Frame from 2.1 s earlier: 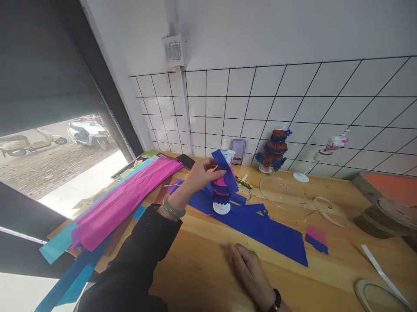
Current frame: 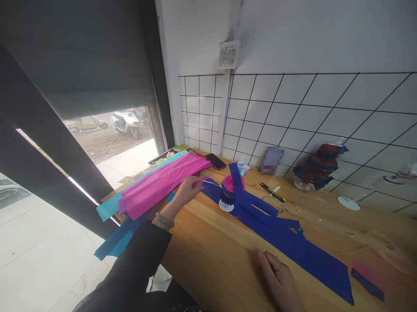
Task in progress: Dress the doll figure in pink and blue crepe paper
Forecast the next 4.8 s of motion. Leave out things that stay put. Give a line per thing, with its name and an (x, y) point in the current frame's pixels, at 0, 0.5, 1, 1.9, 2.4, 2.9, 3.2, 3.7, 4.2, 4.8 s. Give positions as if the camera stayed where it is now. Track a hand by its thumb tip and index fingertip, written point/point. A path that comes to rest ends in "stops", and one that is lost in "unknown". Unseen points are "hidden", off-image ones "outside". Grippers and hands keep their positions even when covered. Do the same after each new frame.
pink crepe paper strip: hidden hidden (191, 167) (203, 171) (199, 183) (208, 249) (210, 254) (216, 245) (227, 239) (233, 233)
large pink crepe paper sheets: (161, 182) (166, 174) (157, 173) (159, 182) stops
left hand: (204, 186)/(203, 179) (170, 175)/(168, 171) (170, 173)/(171, 176) (210, 169)/(209, 166) (198, 187)/(199, 178) (204, 245)/(216, 235) (205, 251)/(222, 234) (209, 239)/(215, 232) (215, 234)/(213, 235) (211, 225)/(212, 225)
right hand: (258, 253)/(267, 273) (257, 255)/(266, 274) (255, 255)/(264, 275) (256, 251)/(266, 272) (255, 248)/(259, 268) (223, 244)/(207, 234) (221, 244)/(206, 250) (230, 249)/(235, 255) (248, 241)/(248, 245) (255, 235)/(255, 239)

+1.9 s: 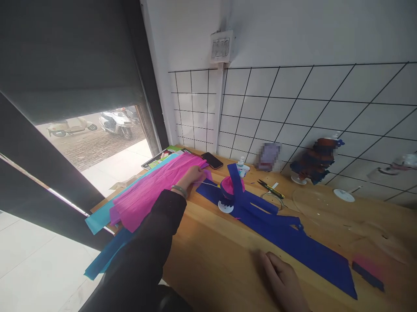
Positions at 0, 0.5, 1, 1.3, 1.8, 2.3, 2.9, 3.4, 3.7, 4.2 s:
pink crepe paper strip: (201, 172) (197, 187) (212, 261) (214, 266) (220, 255) (230, 247) (237, 240) (242, 217) (254, 170) (256, 159)
left hand: (207, 169)/(206, 166) (196, 191)/(197, 181) (207, 257)/(219, 242) (208, 264)/(225, 241) (211, 249)/(217, 238) (217, 241)/(215, 242) (213, 232)/(213, 231) (214, 201)/(213, 200) (220, 156)/(220, 153) (232, 156)/(230, 154)
right hand: (261, 255)/(272, 276) (259, 252)/(264, 272) (228, 254)/(209, 242) (225, 254)/(209, 260) (234, 257)/(239, 262) (253, 247)/(253, 250) (260, 240)/(259, 243) (278, 229)/(275, 226) (293, 184)/(293, 180) (280, 162)/(277, 160)

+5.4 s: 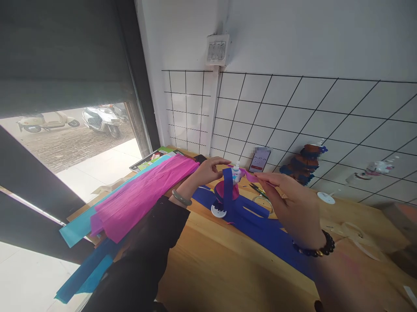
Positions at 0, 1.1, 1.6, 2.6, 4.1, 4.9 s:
blue crepe paper strip: (228, 186) (230, 184) (229, 177) stops
pink crepe paper strip: (246, 173) (243, 177) (241, 180) stops
left hand: (227, 173)/(231, 165) (227, 185)/(228, 171) (233, 186)/(234, 173) (229, 188)/(235, 178) (228, 188)/(235, 179) (227, 185)/(237, 179)
right hand: (265, 183)/(255, 178) (254, 197)/(244, 192) (242, 201)/(231, 195) (232, 204)/(223, 194) (232, 203)/(222, 197) (227, 204)/(218, 193)

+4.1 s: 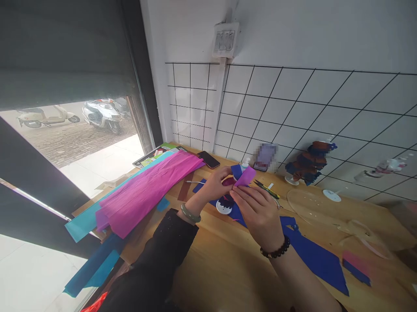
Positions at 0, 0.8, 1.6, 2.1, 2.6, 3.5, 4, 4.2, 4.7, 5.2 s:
left hand: (236, 184)/(242, 175) (236, 181)/(245, 175) (239, 181)/(242, 174) (239, 181)/(243, 174) (239, 181)/(242, 174) (239, 181)/(241, 176) (238, 181)/(239, 180) (236, 182)/(238, 181) (234, 180)/(232, 171) (238, 183)/(234, 157)
right hand: (241, 199)/(231, 193) (234, 201)/(226, 190) (249, 189)/(249, 180) (246, 186)/(243, 184) (247, 183)/(243, 189) (240, 181)/(247, 165) (238, 180)/(243, 163) (238, 182)/(241, 163) (236, 181)/(238, 165) (234, 182)/(237, 168)

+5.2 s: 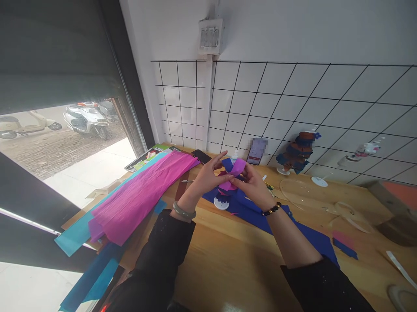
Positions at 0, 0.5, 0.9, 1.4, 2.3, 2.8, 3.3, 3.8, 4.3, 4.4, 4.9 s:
doll figure in ruffled paper dress on white stand: (225, 188) (226, 183) (229, 178) (260, 209) (275, 208) (275, 207) (272, 204) (267, 206) (267, 207) (267, 207) (272, 212)
blue crepe paper strip: (227, 165) (222, 159) (235, 157) (275, 190) (273, 174) (270, 170) (272, 172) (267, 175) (267, 176) (267, 176) (276, 181)
pink crepe paper strip: (237, 167) (231, 161) (228, 152) (273, 178) (285, 178) (280, 174) (284, 177) (278, 180) (278, 182) (279, 182) (289, 187)
left hand: (234, 177)/(228, 152) (229, 169)/(217, 148) (232, 155)/(217, 143) (273, 186)/(255, 157) (286, 190)/(263, 157) (282, 184)/(258, 154) (284, 187)/(267, 159) (277, 190)/(264, 164) (276, 191)/(266, 164) (277, 191)/(267, 165) (284, 198)/(272, 167)
right hand: (230, 177)/(231, 163) (258, 194)/(258, 177) (280, 238)/(273, 223) (306, 216)/(300, 203) (296, 188)/(291, 176) (293, 192)/(290, 196) (291, 191)/(285, 194) (279, 193)/(272, 191) (279, 194)/(276, 191) (279, 195)/(275, 186) (282, 194)/(273, 188)

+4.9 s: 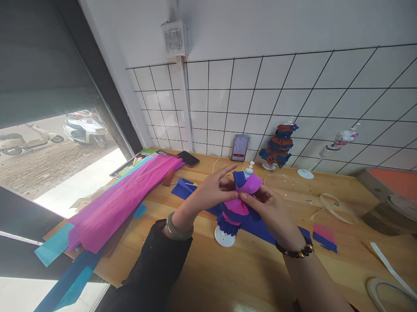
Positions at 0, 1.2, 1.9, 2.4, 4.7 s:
doll figure in ruffled paper dress on white stand: (233, 211) (234, 212) (228, 209) (227, 208) (218, 213)
blue crepe paper strip: (239, 179) (237, 179) (227, 177) (227, 176) (217, 170)
pink crepe paper strip: (251, 185) (250, 184) (237, 180) (235, 180) (226, 175)
thin white tape roll: (393, 298) (393, 298) (393, 298) (393, 298) (397, 266)
left hand: (243, 196)/(238, 164) (248, 197)/(248, 188) (234, 189)/(232, 184) (232, 189)/(231, 186) (224, 187)/(223, 180)
right hand: (241, 192)/(239, 186) (238, 196)/(236, 190) (273, 182)/(269, 176) (329, 196)/(327, 192) outside

